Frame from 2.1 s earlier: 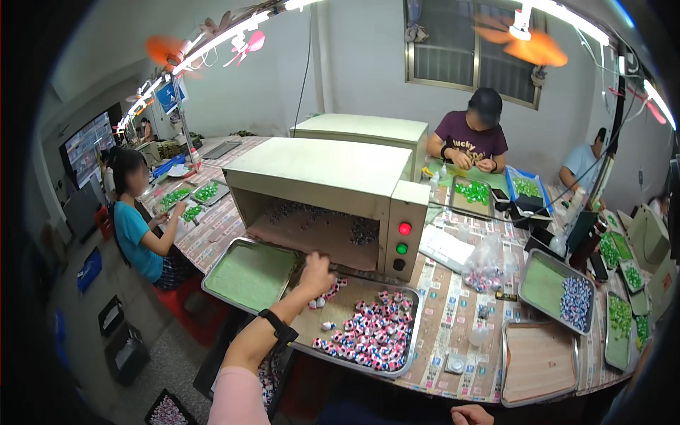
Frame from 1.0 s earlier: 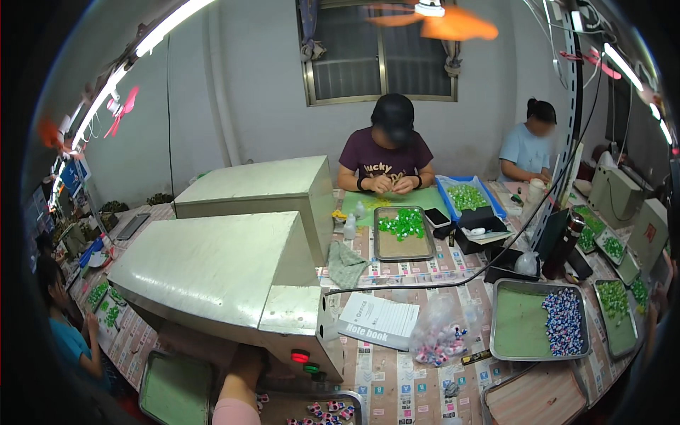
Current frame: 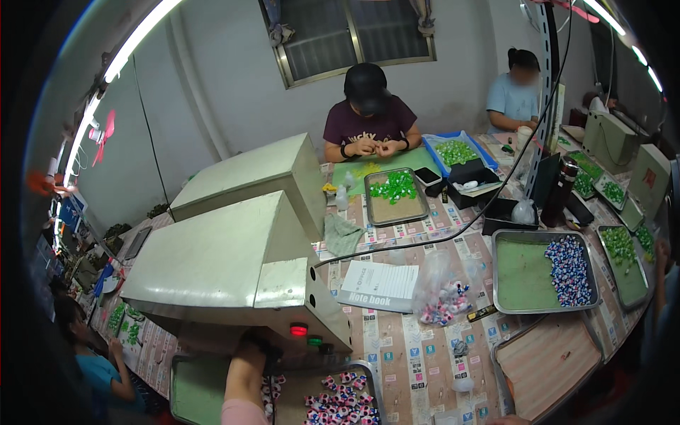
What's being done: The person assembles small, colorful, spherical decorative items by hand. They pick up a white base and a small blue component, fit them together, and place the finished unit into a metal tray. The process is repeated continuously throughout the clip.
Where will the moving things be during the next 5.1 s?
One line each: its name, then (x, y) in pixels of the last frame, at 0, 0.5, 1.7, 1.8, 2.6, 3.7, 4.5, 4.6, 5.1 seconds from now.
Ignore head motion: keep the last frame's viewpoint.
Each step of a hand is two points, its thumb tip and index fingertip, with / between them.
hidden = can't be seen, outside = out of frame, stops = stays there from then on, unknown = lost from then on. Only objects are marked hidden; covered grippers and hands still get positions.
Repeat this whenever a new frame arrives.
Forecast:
left hand: (283, 353)/(284, 348) (266, 313)/(265, 311) (539, 394)/(544, 373) (538, 395)/(544, 374) (538, 373)/(540, 361) (262, 413)/(245, 395) (271, 410)/(265, 405) (254, 407)/(252, 403) outside
right hand: outside/(493, 424) outside outside outside (557, 390)/(562, 379) (539, 403)/(538, 396) outside outside outside/(469, 421)

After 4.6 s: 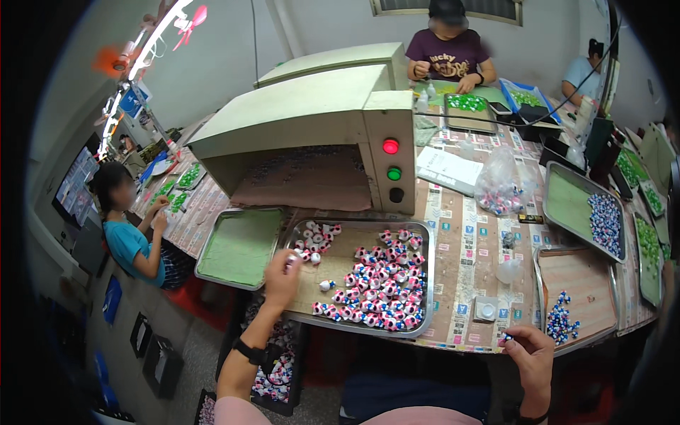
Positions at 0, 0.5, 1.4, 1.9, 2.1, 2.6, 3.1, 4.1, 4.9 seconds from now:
small blue component: (506, 338) (506, 320) (499, 315) (495, 310) (492, 309) (483, 330) (469, 348) (333, 282) hidden
white and pink round base: hidden (352, 288) (450, 341) (448, 348) (452, 349) (460, 345) (462, 350) (325, 284) (330, 290)
white and pink round base: hidden hidden hidden hidden hidden (440, 351) (442, 354) (311, 301) (405, 348)
white and pink round base: hidden (345, 329) (424, 372) (425, 376) (427, 378) (433, 375) (434, 378) hidden hidden
left hand: (298, 258)/(296, 255) (339, 287)/(353, 276) (440, 337)/(449, 336) (439, 344)/(450, 343) (443, 347)/(456, 341) (451, 347)/(461, 340) (454, 353)/(462, 342) (326, 300)/(324, 290) (398, 346)/(419, 332)
right hand: (507, 344)/(508, 332) (506, 327)/(507, 316) (501, 320)/(502, 311) (499, 313)/(499, 305) (497, 313)/(497, 307) (488, 334)/(490, 327) (472, 352)/(474, 343) (540, 327)/(540, 322) (559, 305)/(562, 299)

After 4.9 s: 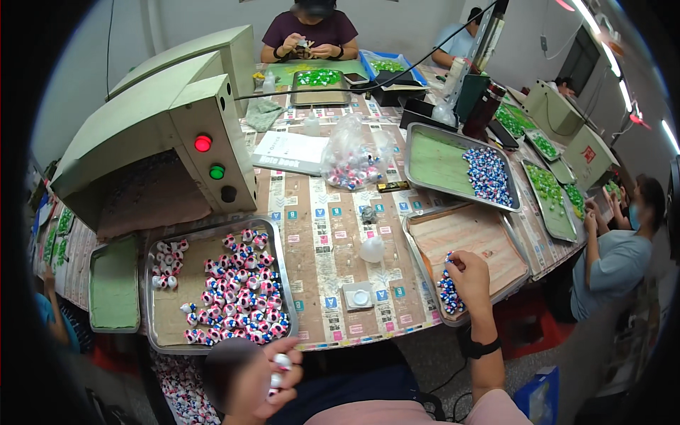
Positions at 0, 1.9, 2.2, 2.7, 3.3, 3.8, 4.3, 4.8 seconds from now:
small blue component: (449, 258) (366, 293) (367, 295) (354, 346) (354, 352) (181, 322) hidden hidden
small blue component: hidden hidden hidden hidden hidden hidden (454, 256) (438, 286)
white and pink round base: (282, 361) (341, 356) (340, 352) (346, 350) (346, 356) (174, 326) stops
white and pink round base: hidden (326, 387) (327, 385) (329, 385) hidden hidden hidden (316, 378)
left hand: (274, 362)/(290, 341) (334, 357)/(345, 348) (333, 354)/(344, 338) (339, 356)/(346, 340) (342, 362)/(348, 347) (179, 332)/(172, 322) (173, 340)/(179, 338) (318, 357)/(330, 344)
right hand: (450, 267)/(451, 260) (373, 296)/(370, 289) (374, 299)/(370, 291) (360, 350)/(356, 337) (359, 357)/(354, 347) (444, 285)/(441, 278) (465, 264)/(463, 256) (444, 288)/(438, 281)

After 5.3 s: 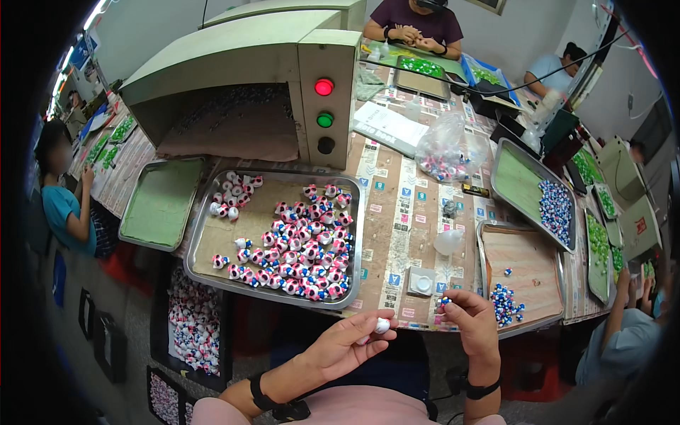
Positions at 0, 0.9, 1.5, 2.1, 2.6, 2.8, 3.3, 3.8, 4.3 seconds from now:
small blue component: (445, 302) (426, 281) (407, 327) (394, 336) (342, 308) (234, 251) hidden hidden hidden
small blue component: (507, 272) (507, 272) (507, 272) (507, 272) (507, 272) (507, 272) (507, 272) (495, 282) (440, 305)
white and pink round base: (380, 325) (385, 336) (384, 332) (387, 338) (334, 310) (227, 253) (209, 259) stops
white and pink round base: (362, 338) (360, 337) (359, 336) (361, 340) (302, 317) (207, 272) (263, 302) (337, 332) (374, 326)
left hand: (373, 321)/(390, 313) (376, 333)/(390, 324) (377, 336)/(387, 320) (383, 347)/(388, 327) (327, 313)/(332, 297) (227, 264)/(227, 249) (195, 251)/(197, 242) (339, 338)/(347, 323) (370, 328)/(383, 315)
right hand: (449, 304)/(446, 293) (433, 285)/(432, 278) (412, 331)/(411, 320) (398, 341)/(398, 329) (421, 331)/(418, 316) (475, 305)/(473, 299) (513, 277)/(513, 268) (497, 288)/(496, 277) (446, 309)/(441, 299)

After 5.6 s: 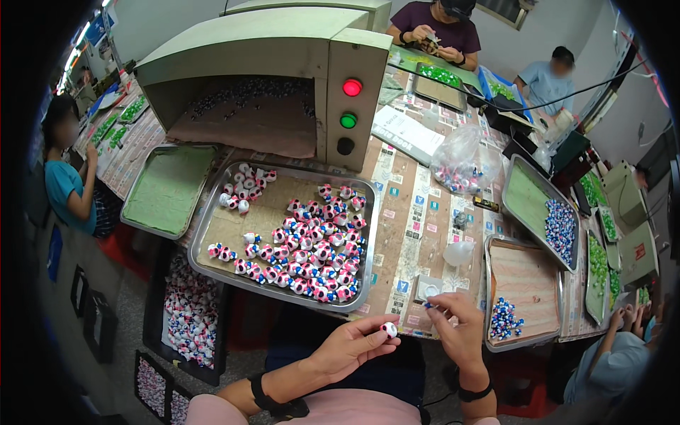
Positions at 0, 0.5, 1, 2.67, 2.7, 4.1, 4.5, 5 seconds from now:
small blue component: (428, 305) (403, 335) (388, 345) hidden hidden hidden hidden hidden
small blue component: hidden hidden hidden hidden hidden (504, 297) (458, 324) (442, 302)
white and pink round base: (389, 330) (391, 335) (378, 344) hidden hidden hidden hidden hidden
white and pink round base: hidden hidden hidden hidden hidden (388, 338) (407, 338) (396, 342)
handful of white and pink bases: hidden hidden hidden (232, 182) (230, 181) (369, 356) (385, 360) (371, 352)
left hand: (383, 333)/(395, 319) (386, 341)/(395, 325) (375, 346)/(385, 331) (238, 186)/(239, 174) (233, 184)/(234, 174) (377, 326)/(396, 329) (402, 337)/(417, 334) (392, 345)/(399, 337)
right hand: (431, 313)/(430, 300) (405, 340)/(404, 326) (390, 351)/(390, 334) (424, 342)/(424, 333) (425, 342)/(425, 333) (507, 300)/(504, 292) (466, 325)/(462, 317) (443, 308)/(444, 297)

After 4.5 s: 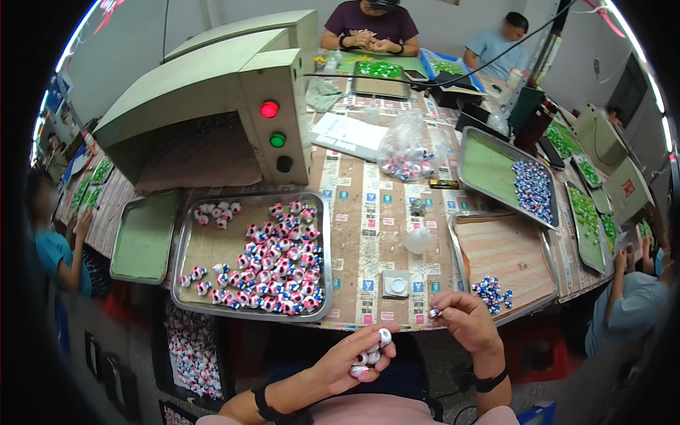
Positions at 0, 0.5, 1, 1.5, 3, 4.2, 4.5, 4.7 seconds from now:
small blue component: (435, 311) (413, 293) (405, 282) (387, 323) hidden hidden hidden hidden
small blue component: hidden hidden hidden hidden hidden (445, 303) (420, 294) (414, 286)
white and pink round base: (384, 336) (373, 342) (366, 341) (369, 331) (200, 282) hidden hidden hidden
handful of white and pink bases: (365, 361) (351, 355) (346, 355) (351, 337) hidden (349, 351) stops
left hand: (376, 336)/(394, 329) (369, 345)/(377, 336) (359, 341)/(371, 331) (364, 336)/(372, 322) (202, 282)/(197, 273) (354, 332)/(369, 321) (352, 336)/(366, 324) (353, 340)/(367, 328)
right hand: (443, 311)/(437, 303) (415, 299)/(414, 288) (409, 285)/(406, 276) (392, 328)/(391, 316) (491, 285)/(490, 278) (441, 308)/(443, 298) (421, 300)/(419, 290) (416, 291)/(414, 280)

